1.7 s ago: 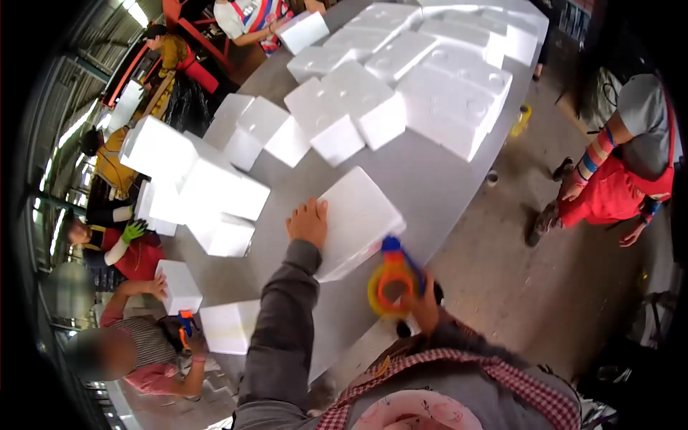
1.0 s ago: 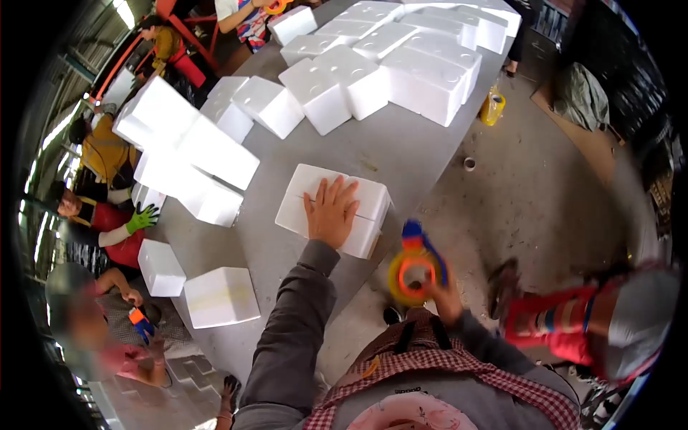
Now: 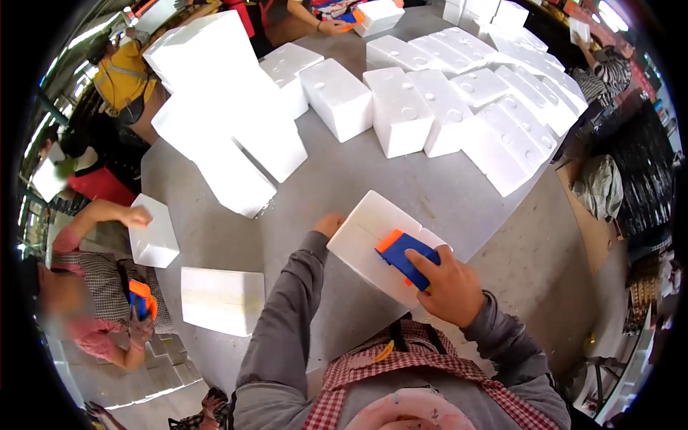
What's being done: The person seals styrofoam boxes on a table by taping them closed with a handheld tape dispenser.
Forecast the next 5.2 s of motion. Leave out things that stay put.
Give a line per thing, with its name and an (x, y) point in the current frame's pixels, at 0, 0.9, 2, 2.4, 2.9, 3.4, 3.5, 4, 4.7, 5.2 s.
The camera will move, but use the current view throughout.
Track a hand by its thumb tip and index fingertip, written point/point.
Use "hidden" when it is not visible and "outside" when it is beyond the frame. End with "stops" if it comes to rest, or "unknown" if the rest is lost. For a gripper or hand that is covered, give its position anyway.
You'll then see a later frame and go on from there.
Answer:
blue and orange tape dispenser: (409, 258) (444, 291) (476, 272) (362, 241) (436, 179) (496, 245) (501, 253) (491, 227) (517, 254) (494, 236)
white styrofoam box: (387, 247) (412, 204) (365, 234) (290, 272) (268, 260) (268, 260) (268, 260) (268, 260) (268, 260) hidden
white styrofoam box: (396, 111) (396, 111) (396, 111) (396, 111) (398, 114) (436, 218) (438, 223) (428, 215) (449, 217) (448, 181)
left hand: (341, 214)/(341, 214) (409, 190)/(394, 172) (323, 246)/(314, 228) (231, 204)/(211, 201) (403, 77)/(382, 78) (417, 179)/(386, 186) (428, 194)/(395, 201) (448, 208)/(458, 208) (436, 243)/(432, 202) (447, 153)/(439, 148)
right hand: (429, 289)/(415, 257) (452, 289)/(465, 270) (483, 288)/(467, 267) (381, 259)/(369, 248) (446, 194)/(436, 184) (515, 258)/(491, 240) (519, 270)/(501, 257) (515, 249)/(519, 218) (531, 275)/(530, 249) (497, 251)/(504, 233)

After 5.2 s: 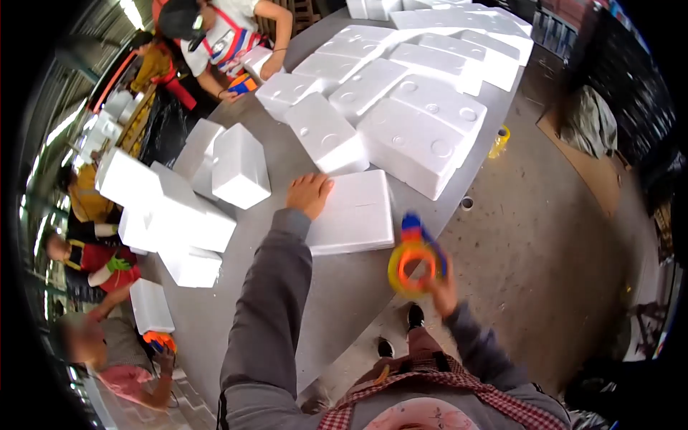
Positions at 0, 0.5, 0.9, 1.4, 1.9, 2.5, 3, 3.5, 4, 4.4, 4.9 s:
blue and orange tape dispenser: (416, 258) (381, 329) (393, 356) (348, 338) (277, 277) (372, 255) (359, 271) (373, 352) (298, 269) (321, 256) (344, 222)
white styrofoam box: (348, 212) (319, 255) (319, 273) (314, 265) (314, 265) (299, 253) (299, 249) (294, 275) (272, 292) (199, 395) (199, 395)
white styrofoam box: (326, 133) (326, 133) (326, 133) (326, 133) (326, 133) (326, 133) (326, 133) (326, 133) (326, 133) (326, 133) (285, 194)
left hand: (329, 187)/(324, 182) (325, 279)/(307, 256) (342, 274)/(335, 253) (302, 317)/(324, 311) (259, 248)/(259, 241) (267, 254)/(249, 236) (305, 274)/(289, 250) (296, 259)/(279, 240) (243, 311)/(232, 305) (228, 214)/(217, 204) (253, 197)/(258, 196)
right hand: (421, 275)/(432, 248) (388, 331)/(402, 308) (395, 368)/(409, 337) (374, 360)/(358, 345) (303, 293)/(277, 268) (387, 269)/(392, 244) (364, 291)/(373, 264) (388, 355)/(385, 322) (316, 281)/(297, 277) (321, 272)/(312, 266) (353, 240)/(336, 226)

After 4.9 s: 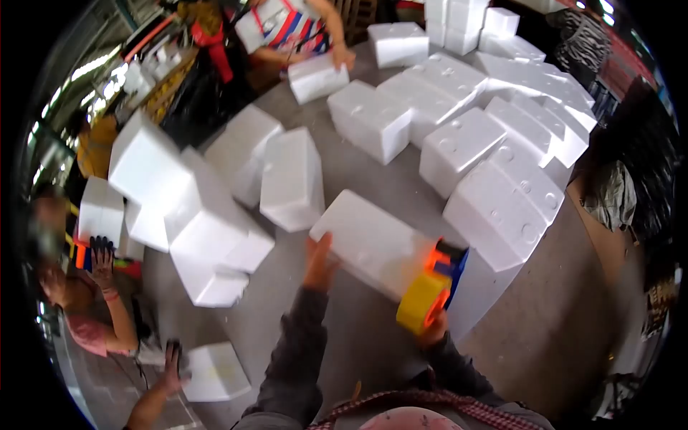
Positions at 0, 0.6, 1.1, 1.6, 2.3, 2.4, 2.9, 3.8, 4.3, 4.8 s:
blue and orange tape dispenser: (432, 288) (348, 395) (296, 373) (417, 323) (411, 366) (421, 334) (392, 389) (430, 356) (419, 348) (430, 343)
white styrofoam box: (371, 243) (276, 360) (276, 360) (341, 301) (348, 324) (353, 335) (340, 331) (343, 323) (381, 282) (390, 327)
left hand: (327, 236)/(324, 229) (305, 373)/(321, 369) (271, 325)/(259, 310) (340, 268)/(331, 256) (361, 341)/(341, 323) (367, 340)/(351, 318) (331, 344)/(331, 337) (308, 321)/(304, 297) (345, 278)/(321, 258) (375, 310)/(360, 292)
right hand: (440, 311)/(419, 289) (384, 410)/(368, 396) (333, 397)/(299, 375) (426, 347)/(438, 316) (423, 369)/(434, 342) (431, 353)/(438, 326) (409, 402)/(400, 384) (446, 372)/(430, 354) (426, 342)/(442, 316) (439, 361)/(446, 332)

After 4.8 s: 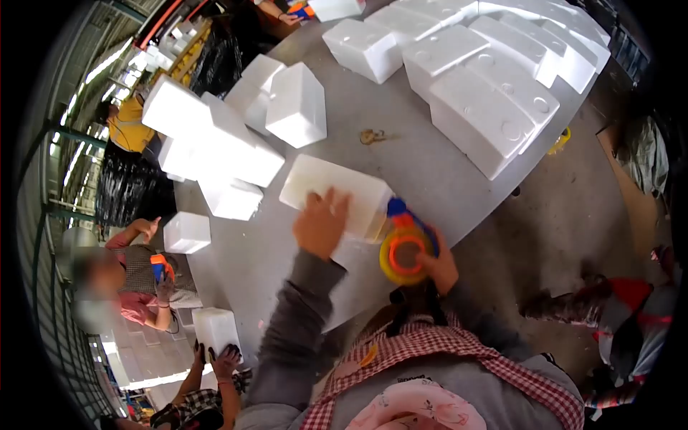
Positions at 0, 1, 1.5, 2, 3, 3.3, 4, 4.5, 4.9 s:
blue and orange tape dispenser: (407, 244) (328, 209) (537, 181) (431, 224) (329, 231) (455, 255) (415, 192) (429, 223) (367, 290)
white styrofoam box: (337, 197) (266, 233) (231, 245) (231, 245) (231, 245) (231, 245) hidden hidden hidden
white styrofoam box: (479, 121) (479, 121) (479, 121) (355, 221) (303, 229) (336, 209) (356, 183) (357, 204) (351, 204)
left hand: (343, 196)/(330, 179) (255, 226)/(234, 218) (410, 102)/(401, 97) (302, 218)/(313, 210) (285, 209)/(271, 194) (344, 232)/(333, 192) (361, 209)/(349, 184) (376, 202)/(369, 180) (369, 197)/(367, 182)
right hand: (415, 265)/(426, 235) (323, 247)/(326, 219) (529, 203)/(520, 176) (454, 240)/(432, 227) (356, 248)/(328, 218) (471, 279)/(461, 248) (424, 198)/(432, 177) (439, 239)/(448, 209) (379, 302)/(364, 277)

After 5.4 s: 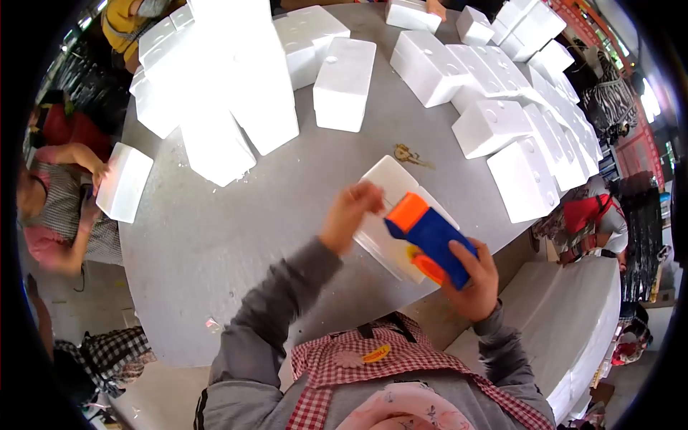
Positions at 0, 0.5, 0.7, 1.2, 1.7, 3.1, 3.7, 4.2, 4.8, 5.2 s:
blue and orange tape dispenser: (428, 240) (431, 217) (433, 218) (455, 271) (443, 242) (418, 325) (455, 282) (443, 185) (341, 288) (570, 246)
white styrofoam box: (396, 215) (390, 217) (419, 223) (412, 217) (459, 172) (422, 189) (411, 179) (416, 186) (222, 287) (273, 259)
left hand: (378, 189)/(380, 202) (345, 175)/(340, 154) (336, 157)/(334, 133) (335, 188)/(324, 169) (437, 140)/(416, 114) (374, 220)/(332, 190) (377, 243)/(390, 241) (390, 201)/(379, 181) (252, 282)/(215, 271) (508, 166)/(493, 150)
right hand: (451, 278)/(452, 242) (448, 239)/(441, 211) (446, 241)/(439, 212) (460, 291)/(472, 268) (445, 258)/(457, 242) (434, 333)/(426, 302) (466, 298)/(458, 281) (459, 202)/(443, 185) (366, 294)/(347, 284) (567, 265)/(569, 240)

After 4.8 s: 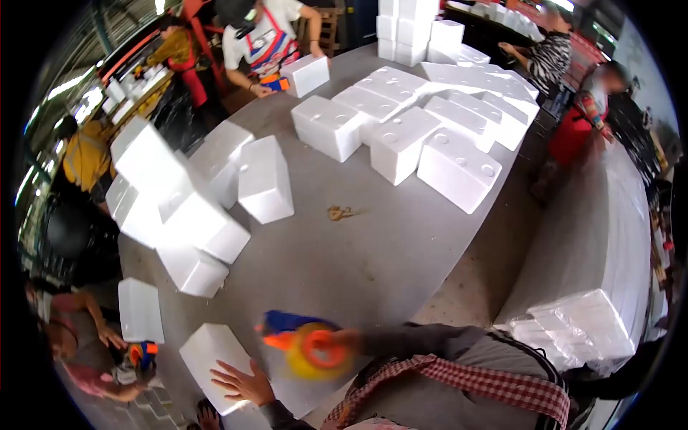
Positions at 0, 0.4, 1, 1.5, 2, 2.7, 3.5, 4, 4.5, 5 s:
blue and orange tape dispenser: (304, 343) (523, 202) (462, 220) (489, 349) (509, 357) (414, 278) (381, 235) (407, 230) (385, 266) (392, 316)
white styrofoam box: (219, 365) (233, 333) (233, 333) (233, 333) hidden hidden hidden hidden hidden hidden
white styrofoam box: (458, 169) (458, 169) (403, 231) (346, 268) (346, 268) (346, 268) (346, 268) (340, 244) (338, 235) (329, 258)
left hand: (253, 362)/(221, 359) (420, 173)/(405, 167) (365, 237)/(358, 235) (337, 404)/(332, 399) (350, 429)/(350, 425) (371, 292)/(380, 288) (289, 303)/(279, 302) (352, 236)/(329, 208) (334, 219)/(320, 200) (352, 271)/(328, 253)
right hand: (324, 342)/(310, 339) (529, 221)/(521, 197) (475, 227)/(456, 219) (495, 349)/(482, 346) (513, 354)/(507, 347) (448, 285)/(433, 259) (412, 229)/(382, 219) (420, 238)/(415, 216) (396, 278)/(404, 257) (404, 325)/(408, 301)

